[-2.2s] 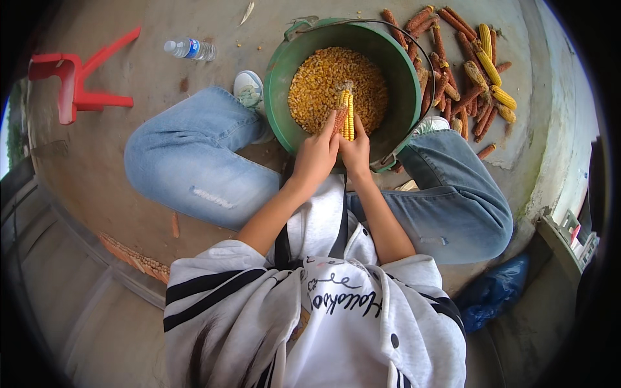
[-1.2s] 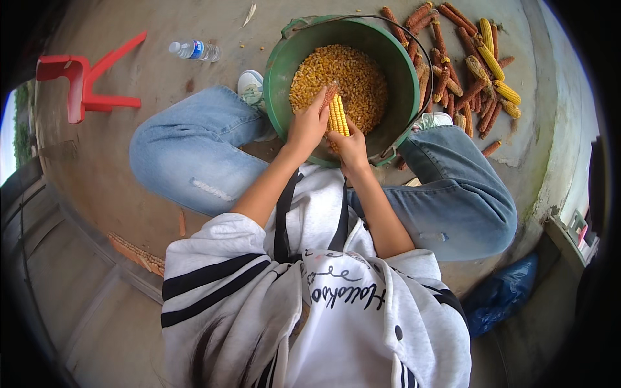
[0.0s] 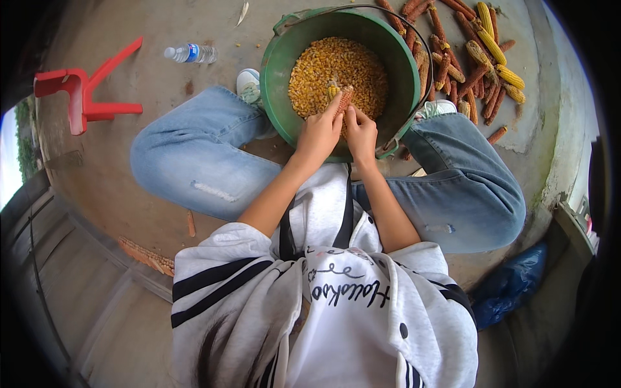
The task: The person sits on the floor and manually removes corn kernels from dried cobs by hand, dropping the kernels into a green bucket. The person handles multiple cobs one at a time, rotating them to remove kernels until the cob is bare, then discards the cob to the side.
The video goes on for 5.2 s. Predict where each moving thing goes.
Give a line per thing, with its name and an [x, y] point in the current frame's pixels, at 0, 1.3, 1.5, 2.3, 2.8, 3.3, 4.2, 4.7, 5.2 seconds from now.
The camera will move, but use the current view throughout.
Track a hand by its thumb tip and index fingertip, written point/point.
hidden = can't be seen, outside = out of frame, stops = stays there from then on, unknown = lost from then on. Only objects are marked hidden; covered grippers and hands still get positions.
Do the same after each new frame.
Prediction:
partly shelled yellow corn cob: [336, 101] [336, 104] [340, 106] [329, 106] stops
bare reddish corn cob: [343, 103] [321, 99] [329, 98] [324, 102] [316, 102] [309, 101] [315, 111] stops
left hand: [342, 116]/[339, 92] [322, 109]/[318, 87] [329, 106]/[328, 87] [326, 110]/[328, 94] [316, 105]/[320, 93] [307, 111]/[307, 94] [316, 122]/[317, 103] [311, 125]/[312, 106] [317, 118]/[318, 104]
right hand: [351, 107]/[348, 102] [338, 106]/[338, 99] [341, 111]/[339, 105] [341, 104]/[331, 108] [332, 105]/[326, 106] [336, 104]/[322, 111] [340, 107]/[323, 110] [341, 108]/[323, 110] [343, 104]/[327, 104]

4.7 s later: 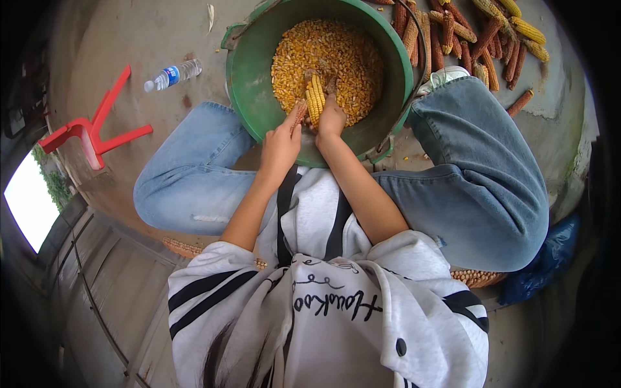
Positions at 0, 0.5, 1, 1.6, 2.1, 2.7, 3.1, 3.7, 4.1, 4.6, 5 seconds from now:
partly shelled yellow corn cob: [314, 98] [317, 97] [313, 95] [315, 90] [316, 93] [316, 93] [315, 93] [317, 92] [320, 88] [312, 95] [309, 87]
bare reddish corn cob: [299, 113] [303, 105] [307, 109] [311, 113] [294, 109] [300, 106] [299, 108] [303, 116] [308, 118] [297, 102] [300, 104]
left hand: [301, 124]/[299, 102] [308, 113]/[308, 96] [302, 112]/[301, 96] [309, 128]/[305, 105] [296, 125]/[292, 104] [305, 119]/[302, 96] [302, 125]/[301, 102] [301, 133]/[302, 108] [308, 135]/[309, 111] [302, 119]/[301, 97] [299, 113]/[296, 91]
right hand: [335, 94]/[317, 100] [335, 90]/[320, 92] [325, 92]/[317, 91] [333, 92]/[317, 98] [330, 92]/[314, 96] [328, 90]/[311, 95] [329, 95]/[314, 97] [329, 95]/[313, 100] [330, 94]/[313, 100] [325, 95]/[307, 103] [315, 87]/[306, 93]

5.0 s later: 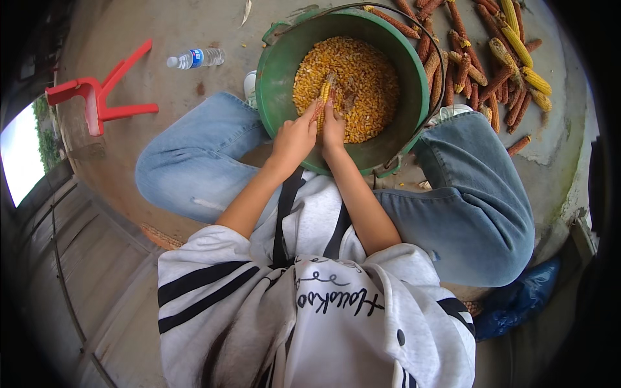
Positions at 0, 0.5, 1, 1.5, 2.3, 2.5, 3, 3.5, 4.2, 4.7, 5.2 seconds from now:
partly shelled yellow corn cob: [325, 100] [325, 110] [322, 110] [326, 105] [332, 96] [333, 97] [338, 86] [335, 78] [346, 84] stops
bare reddish corn cob: [316, 113] hidden hidden hidden [319, 82] [327, 87] hidden hidden hidden hidden hidden
left hand: [314, 122]/[315, 100] [317, 112]/[320, 98] [317, 106]/[319, 91] [328, 99]/[333, 85] [320, 94]/[317, 73] [327, 101]/[325, 80] [326, 100]/[327, 88] [324, 86]/[334, 81] [330, 84]/[341, 85] stops
right hand: [332, 101]/[320, 106] [333, 104]/[318, 115] [330, 106]/[318, 113] [324, 108]/[314, 115] [342, 96]/[332, 97] [338, 100]/[330, 104] [348, 89]/[332, 95] [340, 88]/[343, 84] [362, 77]/[351, 82] [347, 90]/[342, 96] [351, 83]/[341, 85]

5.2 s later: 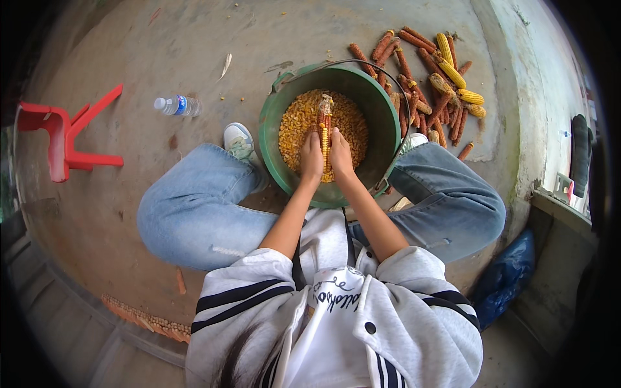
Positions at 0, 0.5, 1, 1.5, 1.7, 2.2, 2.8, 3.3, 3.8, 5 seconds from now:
partly shelled yellow corn cob: [325, 130] [330, 127] [348, 132] [350, 130] [351, 129] [327, 120] [306, 121] [314, 119] [346, 128] [337, 134]
small brown cob fragment: hidden hidden hidden hidden hidden hidden [335, 144] [250, 81] stops
left hand: [314, 134]/[322, 133] [315, 129]/[324, 128] [339, 137]/[339, 127] [332, 135]/[352, 143] [331, 137]/[343, 129] [315, 126]/[328, 129] [303, 128]/[308, 129] [308, 127]/[316, 127] [330, 138]/[338, 135] [319, 138]/[327, 136]
right hand: [335, 129]/[322, 133] [346, 122]/[330, 123] [355, 118]/[335, 124] [363, 116]/[343, 120] [362, 117]/[341, 121] [349, 114]/[335, 113] [333, 151]/[338, 138] [312, 84]/[317, 64] [357, 112]/[342, 116] [346, 114]/[334, 124]

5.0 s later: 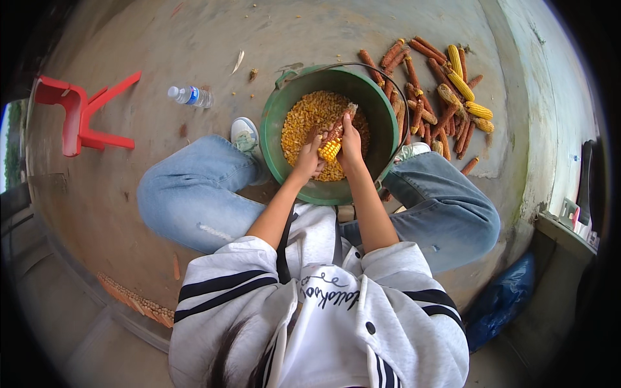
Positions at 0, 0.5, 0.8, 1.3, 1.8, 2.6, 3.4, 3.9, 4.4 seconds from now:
left hand: [319, 136]/[327, 136] [318, 138]/[326, 145] [326, 139]/[329, 146] [319, 138]/[321, 136] [319, 138]/[326, 137] [330, 142]/[339, 148] [328, 138]/[341, 146] [322, 137]/[334, 145] [315, 137]/[323, 148]

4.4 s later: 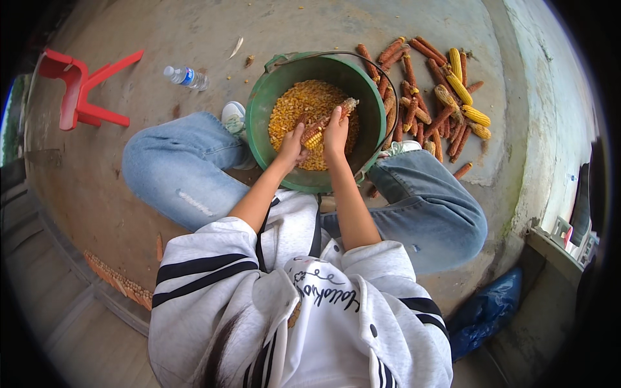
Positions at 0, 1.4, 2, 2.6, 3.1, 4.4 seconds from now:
partly shelled yellow corn cob: [327, 124] [304, 116] [306, 113] [309, 111] [303, 110] [311, 107]
left hand: [303, 124]/[311, 136] [291, 115]/[309, 128] [301, 115]/[312, 118] [300, 117]/[311, 122] [289, 116]/[306, 121] [299, 116]/[310, 119]
right hand: [340, 109]/[331, 112] [301, 120]/[301, 115] [314, 120]/[310, 114] [318, 117]/[312, 115] [313, 126]/[305, 126] [317, 120]/[309, 127]

